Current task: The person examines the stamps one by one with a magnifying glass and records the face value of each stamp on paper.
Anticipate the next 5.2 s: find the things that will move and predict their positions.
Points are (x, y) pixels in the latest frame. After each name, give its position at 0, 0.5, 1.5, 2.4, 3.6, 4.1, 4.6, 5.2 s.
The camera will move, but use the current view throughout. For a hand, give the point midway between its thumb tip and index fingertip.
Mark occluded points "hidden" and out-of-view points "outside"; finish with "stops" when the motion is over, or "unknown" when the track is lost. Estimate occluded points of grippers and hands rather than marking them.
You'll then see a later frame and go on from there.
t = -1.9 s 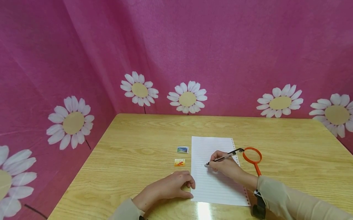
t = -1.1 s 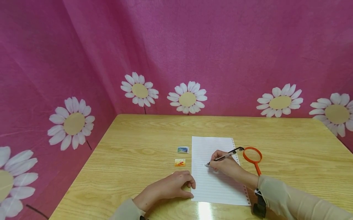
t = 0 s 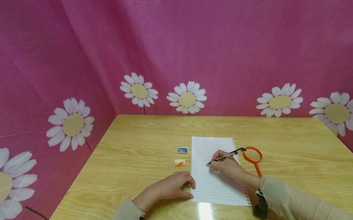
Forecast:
black and clear pen: (226, 156) (226, 157) (226, 156) (227, 156) (231, 158) (238, 158) (245, 159) (255, 158)
right hand: (212, 160) (212, 160) (213, 161) (213, 160) (216, 161) (221, 160) (227, 159) (235, 157)

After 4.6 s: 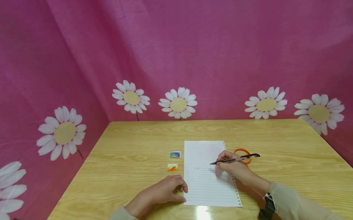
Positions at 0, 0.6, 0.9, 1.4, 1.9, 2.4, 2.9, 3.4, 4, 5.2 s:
black and clear pen: (235, 159) (244, 159) (249, 158) (259, 159) (271, 160) (284, 163) (290, 162) (293, 160) (294, 160) (289, 171)
right hand: (218, 161) (225, 159) (229, 158) (238, 157) (246, 156) (257, 156) (262, 156) (264, 151) (264, 151) (271, 149)

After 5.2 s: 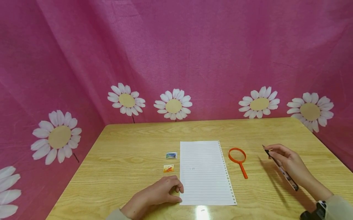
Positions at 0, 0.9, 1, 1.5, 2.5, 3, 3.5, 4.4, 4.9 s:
black and clear pen: (280, 167) (263, 169) (262, 169) (263, 170) (257, 168) stops
left hand: (185, 193) (184, 194) (184, 193) (184, 193) (171, 171) (167, 165) stops
right hand: (264, 148) (251, 150) (251, 151) (250, 151) (247, 158) (243, 164) (242, 167) (243, 168) (245, 167)

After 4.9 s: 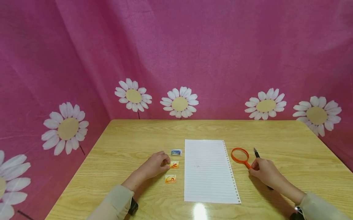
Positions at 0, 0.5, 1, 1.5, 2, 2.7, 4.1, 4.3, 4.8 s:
orange magnifying glass: (242, 159) (242, 159) (236, 158) (229, 159) (222, 159) (214, 160) (199, 161) (196, 162) (190, 163)
right hand: (250, 167) (251, 168) (247, 166) (240, 165) (234, 165) (226, 164) (212, 164) (210, 164) (204, 164)

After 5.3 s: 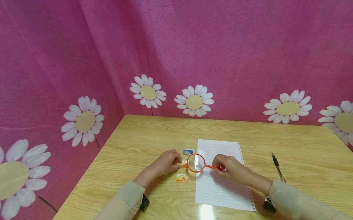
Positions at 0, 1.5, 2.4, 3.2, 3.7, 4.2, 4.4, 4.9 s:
orange magnifying glass: (200, 164) (197, 164) (197, 164) (201, 164) (206, 164) (211, 164) (213, 164) (219, 165)
right hand: (214, 166) (211, 166) (211, 166) (215, 166) (220, 166) (225, 167) (227, 167) (233, 168)

